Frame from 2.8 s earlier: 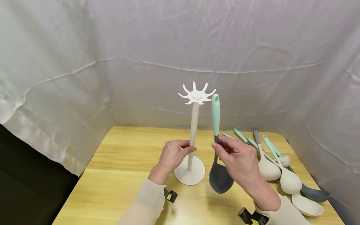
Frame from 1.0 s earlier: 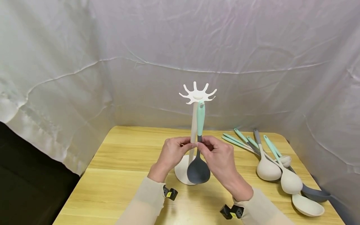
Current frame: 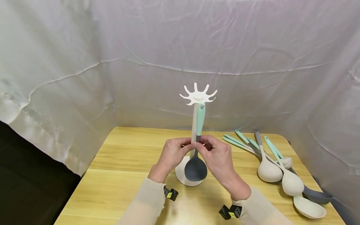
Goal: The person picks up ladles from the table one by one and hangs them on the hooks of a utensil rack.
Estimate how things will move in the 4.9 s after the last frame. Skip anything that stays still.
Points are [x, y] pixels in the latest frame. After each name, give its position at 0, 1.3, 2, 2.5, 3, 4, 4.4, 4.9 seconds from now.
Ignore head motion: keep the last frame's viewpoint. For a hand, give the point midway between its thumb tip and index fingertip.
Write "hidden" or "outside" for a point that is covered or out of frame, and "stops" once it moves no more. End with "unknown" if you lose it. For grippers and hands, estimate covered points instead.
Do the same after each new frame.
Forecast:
white ladle with gray handle: [263, 155] [263, 155] [263, 155] [262, 153] [262, 153] [255, 151] [254, 151] [251, 149]
right hand: [196, 142] [226, 145] [261, 143] [256, 142] [257, 138] [254, 145] [255, 143] [250, 141]

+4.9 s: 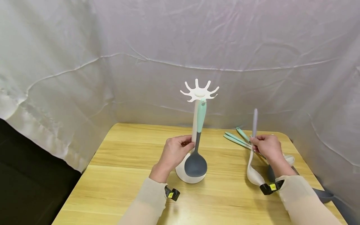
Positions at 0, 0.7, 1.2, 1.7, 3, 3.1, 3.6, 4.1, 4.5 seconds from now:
white ladle with gray handle: [253, 148] [238, 136] [231, 136] [225, 137] [221, 141] [221, 141] [223, 143] [222, 145] [223, 148]
right hand: [251, 139] [237, 130] [229, 131] [221, 133] [217, 136] [217, 136] [218, 137] stops

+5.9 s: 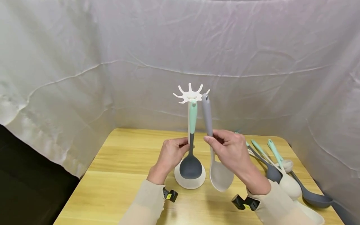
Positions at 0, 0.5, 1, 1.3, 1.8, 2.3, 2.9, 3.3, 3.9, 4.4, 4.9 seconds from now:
white ladle with gray handle: [212, 142] [207, 142] [205, 137] [203, 135] stops
right hand: [206, 138] [204, 139] [202, 135] [201, 134] [210, 133] [252, 132] [250, 144] [252, 147] [251, 150] [252, 150] [251, 147]

